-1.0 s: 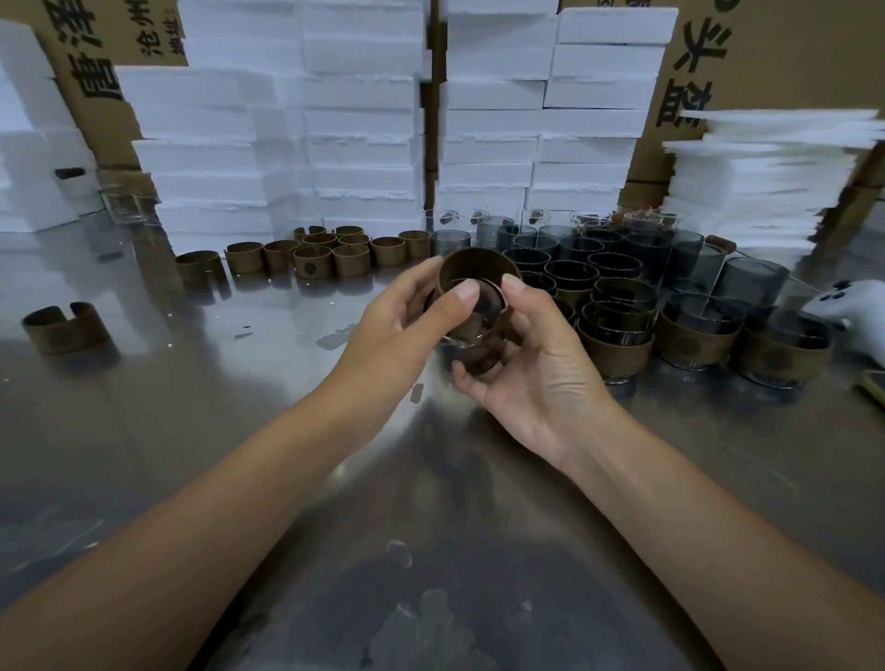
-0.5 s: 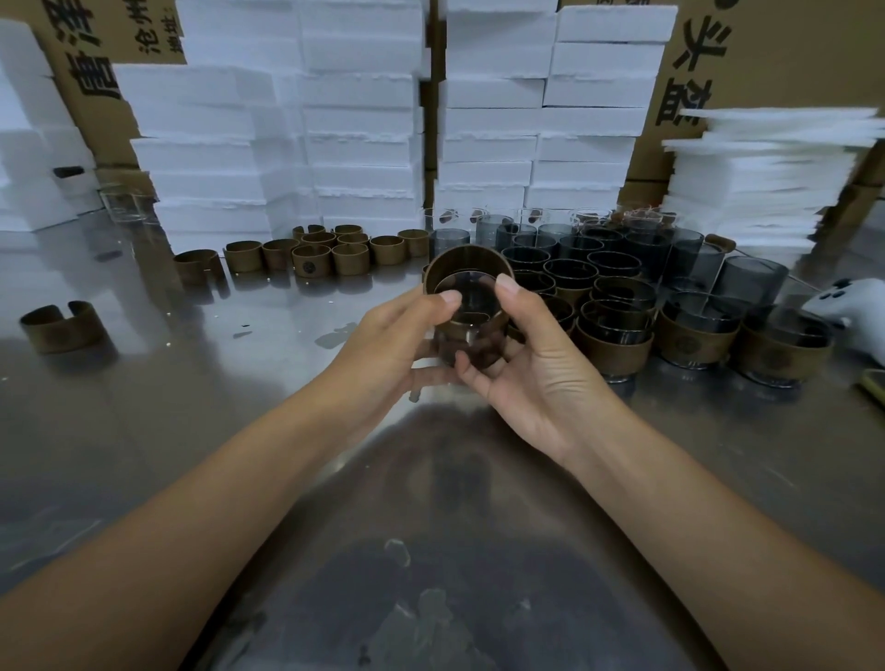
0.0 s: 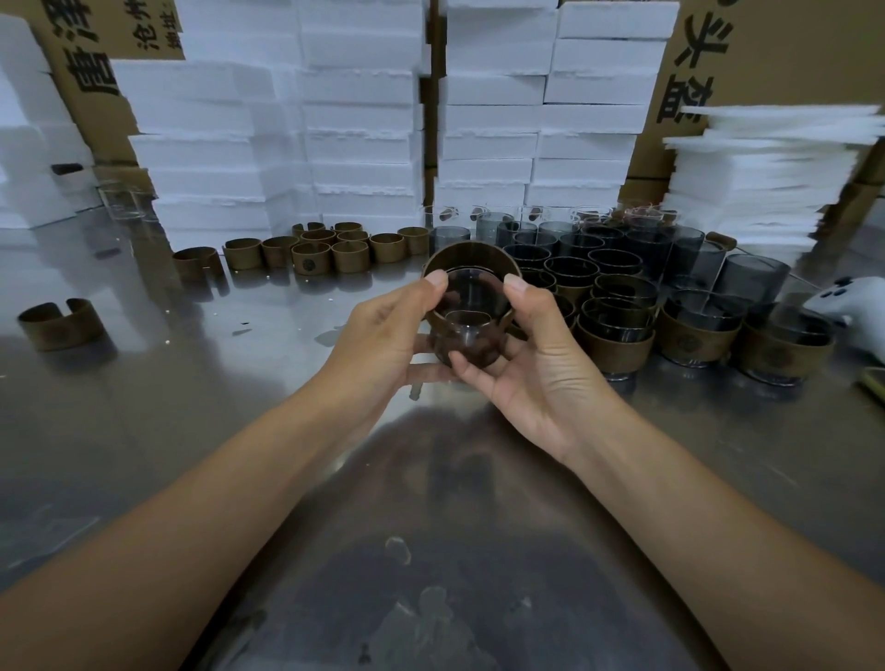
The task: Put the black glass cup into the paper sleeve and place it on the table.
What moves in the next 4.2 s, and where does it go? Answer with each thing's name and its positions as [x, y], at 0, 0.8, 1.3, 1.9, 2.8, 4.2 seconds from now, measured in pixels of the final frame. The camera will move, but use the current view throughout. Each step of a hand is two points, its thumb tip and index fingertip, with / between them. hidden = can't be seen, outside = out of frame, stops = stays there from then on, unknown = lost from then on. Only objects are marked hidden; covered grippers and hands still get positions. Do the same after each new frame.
black glass cup: [469, 315] [463, 292] [466, 293] [471, 312] [471, 318] [519, 342]
brown paper sleeve: [472, 282] [463, 289] [465, 300] [449, 306] [470, 323] [517, 355]
left hand: [439, 273]/[477, 294] [437, 290]/[456, 287] [445, 299]/[446, 285] [466, 354]/[450, 281] [455, 330]/[458, 278] [406, 334]/[426, 319]
right hand: [495, 288]/[473, 289] [515, 270]/[452, 286] [505, 276]/[473, 291] [507, 281]/[444, 312] [452, 309]/[472, 266] [489, 331]/[525, 287]

